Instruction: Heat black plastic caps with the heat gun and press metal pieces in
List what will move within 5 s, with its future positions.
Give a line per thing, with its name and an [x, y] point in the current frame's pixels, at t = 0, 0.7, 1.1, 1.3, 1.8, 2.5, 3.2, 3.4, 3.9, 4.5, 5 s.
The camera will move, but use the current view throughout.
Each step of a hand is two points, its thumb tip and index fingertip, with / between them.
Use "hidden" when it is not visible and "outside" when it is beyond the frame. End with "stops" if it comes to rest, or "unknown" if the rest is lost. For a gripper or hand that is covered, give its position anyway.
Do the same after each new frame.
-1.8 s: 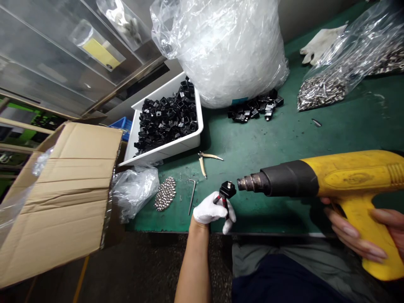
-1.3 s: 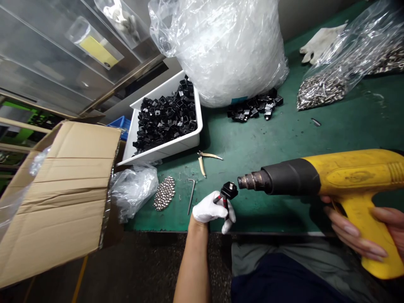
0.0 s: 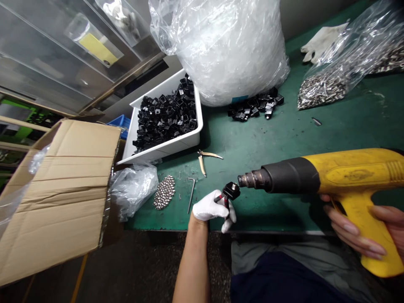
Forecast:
red and black pliers: [225, 200] [222, 190] [227, 193] [228, 195] [224, 194] [225, 195] [226, 194] [227, 195] [227, 194] stops
black plastic cap: [232, 190] [230, 169] [231, 173] [234, 176] [231, 176] [232, 176] [234, 175] [235, 175] stops
small metal insert: [234, 187] [230, 164] [231, 170] [235, 173] [233, 173] [234, 172] [236, 171] [237, 171] stops
left hand: [227, 215]/[235, 220] [233, 190]/[232, 192] [231, 190]/[226, 189] [231, 193]/[228, 191] [230, 193]/[228, 192] [230, 194]/[228, 193] [229, 194]/[228, 192] [230, 194]/[228, 191] [230, 194]/[228, 191] stops

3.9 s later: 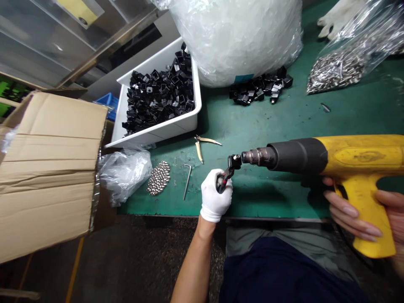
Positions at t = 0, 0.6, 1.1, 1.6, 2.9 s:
black plastic cap: [235, 162] [235, 161] [236, 160] [237, 160] [228, 152]
left hand: [227, 181]/[226, 178] [228, 180]/[226, 176] [229, 181]/[226, 175] [229, 180]/[227, 176] [243, 189]/[240, 192]

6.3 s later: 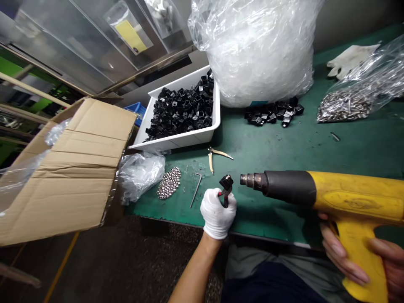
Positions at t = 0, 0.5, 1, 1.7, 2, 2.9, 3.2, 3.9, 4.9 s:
yellow heat gun: [332, 195] [318, 192] [319, 189] stops
right hand: [370, 238]/[326, 218] [345, 230]/[311, 214] [346, 225]/[312, 213] [345, 227]/[311, 214] [345, 228]/[311, 214] [345, 225]/[311, 212] stops

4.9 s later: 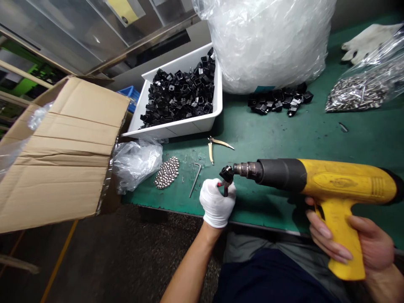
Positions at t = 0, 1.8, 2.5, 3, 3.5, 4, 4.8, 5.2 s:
yellow heat gun: [321, 180] hidden hidden outside stops
red and black pliers: [225, 188] [248, 200] [287, 195] [302, 202] [305, 215] [300, 217] [303, 222] [307, 226]
black plastic cap: [227, 173] [252, 174] [299, 167] [284, 182] [281, 196] [274, 197] [277, 203] [279, 207]
metal hex key: [196, 179] [196, 179] [196, 179] [194, 168] [247, 193] [255, 203] [259, 208] [260, 211]
small metal insert: [229, 168] [253, 168] [303, 160] [281, 177] [277, 191] [270, 193] [271, 200] [273, 202]
left hand: [229, 184]/[220, 183] [255, 202]/[234, 175] [248, 212]/[238, 188] [190, 178]/[192, 178] [246, 213]/[249, 210] [253, 214]/[257, 212] [255, 220]/[262, 216] [257, 220]/[266, 225]
right hand: [348, 215]/[312, 204] [305, 230]/[297, 199] [284, 201]/[271, 187] [303, 215]/[295, 193] [306, 228]/[295, 206] [301, 227]/[288, 206] [304, 232]/[291, 220] [307, 235]/[293, 222]

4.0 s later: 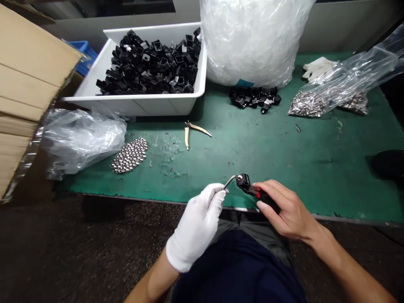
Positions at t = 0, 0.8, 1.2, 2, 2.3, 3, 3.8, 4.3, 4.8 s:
red and black pliers: [261, 196] [263, 200] [266, 203] [265, 214] [262, 215] [262, 213] [274, 211] [279, 207] [278, 196]
black plastic cap: [243, 181] [244, 186] [246, 190] [252, 193] [251, 192] [252, 189] [255, 194] [255, 196] [256, 188]
metal hex key: [226, 186] [228, 192] [229, 194] [239, 197] [239, 198] [240, 194] [242, 194] [243, 193] [244, 182]
small metal insert: [240, 178] [240, 184] [241, 186] [246, 190] [246, 190] [247, 186] [250, 190] [251, 191] [252, 183]
left hand: [223, 194]/[227, 192] [225, 199]/[230, 197] [226, 200]/[233, 205] [236, 202]/[239, 221] [237, 202]/[238, 221] [239, 201]/[242, 218] [241, 197]/[238, 215] [245, 196]/[237, 208] [247, 187]/[237, 187]
right hand: [261, 205]/[253, 187] [264, 208]/[254, 200] [266, 211]/[256, 201] [262, 230]/[258, 226] [259, 236]/[255, 227] [256, 232]/[252, 224] [274, 221]/[272, 223] [284, 218]/[281, 215] [285, 204]/[282, 201]

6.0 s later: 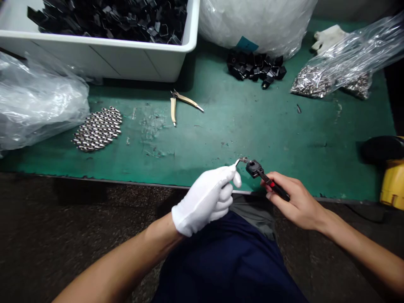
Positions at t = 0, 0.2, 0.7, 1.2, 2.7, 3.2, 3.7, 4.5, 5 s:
red and black pliers: [272, 184] [271, 182] [243, 115] [220, 108] hidden hidden [230, 173] stops
black plastic cap: [254, 168] [253, 166] [213, 93] hidden hidden hidden hidden hidden hidden
metal hex key: [235, 165] [235, 164] [178, 155] [162, 156] [188, 158] [195, 162] [196, 162] stops
small metal insert: [244, 160] [243, 158] [181, 147] [165, 147] [194, 149] [197, 150] [199, 151] [203, 151] [204, 152]
left hand: [237, 172]/[237, 185] [232, 169]/[234, 183] [174, 156]/[184, 171] [160, 160]/[173, 174] [187, 162]/[199, 175] [194, 167]/[198, 177] [194, 166]/[199, 178] [196, 166]/[207, 174] [197, 166]/[208, 176]
right hand: [270, 194]/[265, 190] [268, 190]/[263, 186] [237, 126]/[225, 112] [216, 122]/[211, 108] unknown

